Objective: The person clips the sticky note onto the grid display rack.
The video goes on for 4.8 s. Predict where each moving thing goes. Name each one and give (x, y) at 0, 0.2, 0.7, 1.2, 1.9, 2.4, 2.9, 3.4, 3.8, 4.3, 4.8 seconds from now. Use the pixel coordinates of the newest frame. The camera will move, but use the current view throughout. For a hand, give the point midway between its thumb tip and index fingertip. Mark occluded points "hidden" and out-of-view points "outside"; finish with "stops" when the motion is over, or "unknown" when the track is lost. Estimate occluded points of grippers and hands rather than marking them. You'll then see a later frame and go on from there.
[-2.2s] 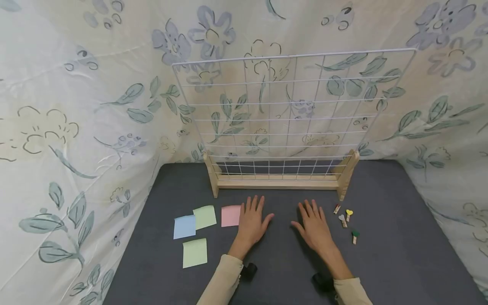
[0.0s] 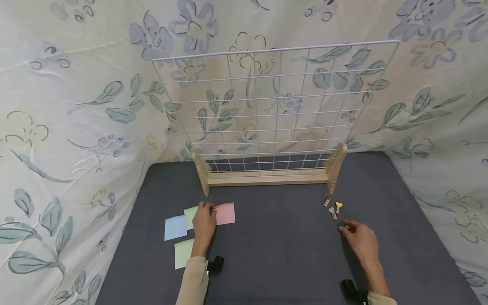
pink sticky note: (225, 213) (226, 214) (227, 214) (233, 212) (236, 214) (236, 211) (232, 209) (231, 208) (229, 205) (229, 202) (226, 196)
wooden clip with green heart: (341, 225) (340, 225) (338, 225) (330, 224) (311, 217) (301, 212) (291, 210) (287, 205) (283, 201) (280, 194) (280, 189)
left hand: (215, 208) (215, 209) (217, 208) (224, 208) (227, 208) (228, 207) (226, 204) (225, 201) (223, 200) (222, 196) (218, 191)
right hand: (346, 227) (344, 227) (342, 225) (332, 223) (313, 217) (303, 212) (294, 209) (289, 205) (284, 200) (282, 194) (281, 189)

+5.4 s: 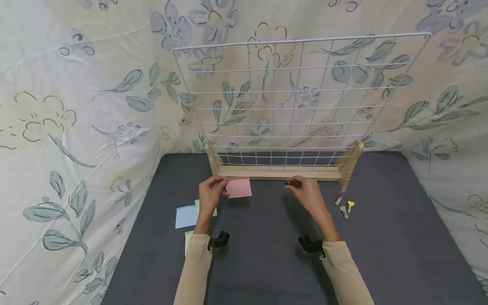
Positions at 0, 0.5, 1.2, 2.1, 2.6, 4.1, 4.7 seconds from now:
pink sticky note: (239, 187) (238, 183) (235, 179) (235, 169) (234, 163) (226, 153) (225, 149)
wooden clip with green heart: (287, 184) (288, 179) (285, 171) (288, 161) (283, 157) (269, 145) (262, 134)
left hand: (229, 180) (228, 176) (224, 171) (224, 161) (224, 155) (214, 146) (213, 140)
right hand: (288, 184) (289, 179) (287, 171) (289, 161) (283, 158) (269, 145) (263, 133)

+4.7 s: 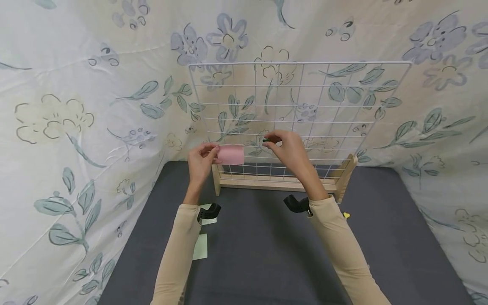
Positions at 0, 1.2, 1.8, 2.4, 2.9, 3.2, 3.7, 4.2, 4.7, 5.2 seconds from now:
pink sticky note: (230, 154) (229, 130) (228, 118) (226, 112) (227, 100) (225, 96) (220, 88) (222, 82) stops
wooden clip with green heart: (265, 141) (255, 127) (259, 115) (259, 102) (254, 90) (248, 82) (232, 68) (223, 55) (220, 57) (218, 60)
left hand: (220, 146) (217, 119) (216, 107) (212, 100) (212, 88) (212, 82) (206, 75) (206, 69) stops
right hand: (266, 141) (255, 126) (259, 115) (258, 101) (254, 89) (247, 80) (231, 65) (221, 49) (220, 53) (218, 56)

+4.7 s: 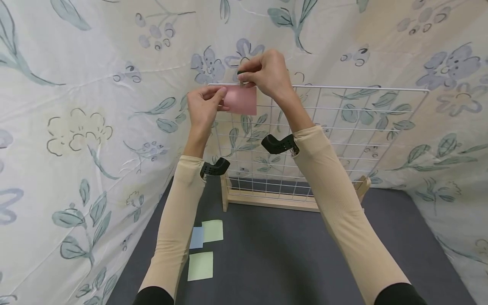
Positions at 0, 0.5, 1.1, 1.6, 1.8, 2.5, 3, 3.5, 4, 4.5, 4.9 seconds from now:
left hand: (228, 86) (229, 86) (228, 95) (231, 119) (232, 129) (222, 161) (215, 185) (213, 196) (204, 206) (195, 221) (187, 238)
right hand: (241, 72) (239, 76) (255, 85) (268, 112) (278, 122) (297, 152) (305, 173) (314, 185) (329, 198) (345, 212) (365, 231)

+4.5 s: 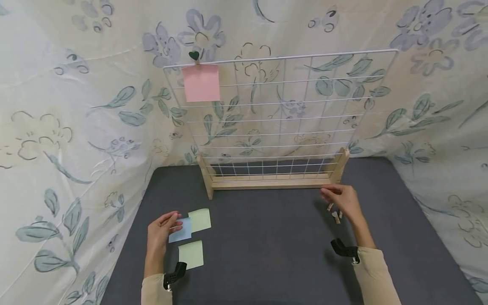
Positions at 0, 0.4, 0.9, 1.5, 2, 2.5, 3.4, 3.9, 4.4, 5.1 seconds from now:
light green sticky note: (191, 255) (191, 255) (191, 255) (192, 252) (194, 245) (198, 239) (217, 216) (234, 205) (241, 203) (243, 194)
wooden clip with yellow heart: (341, 213) (341, 213) (341, 211) (343, 212) (345, 213) (343, 206) (316, 194) (307, 181) (297, 178) (292, 172)
left hand: (178, 214) (172, 231) (179, 245) (180, 248) (182, 244) (186, 233) (206, 211) (224, 200) (231, 197) (233, 186)
right hand: (325, 188) (346, 203) (345, 211) (346, 212) (346, 213) (344, 204) (317, 191) (306, 180) (297, 176) (293, 170)

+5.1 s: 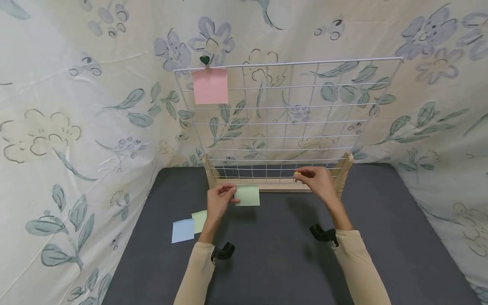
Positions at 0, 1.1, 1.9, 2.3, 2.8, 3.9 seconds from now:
light green sticky note: (247, 196) (250, 172) (254, 158) (258, 154) (259, 144) (259, 110)
wooden clip with yellow heart: (297, 175) (292, 155) (290, 140) (289, 132) (291, 117) (286, 77)
left hand: (238, 188) (239, 162) (243, 148) (247, 143) (247, 133) (244, 96)
right hand: (297, 173) (292, 153) (290, 137) (289, 129) (290, 114) (284, 74)

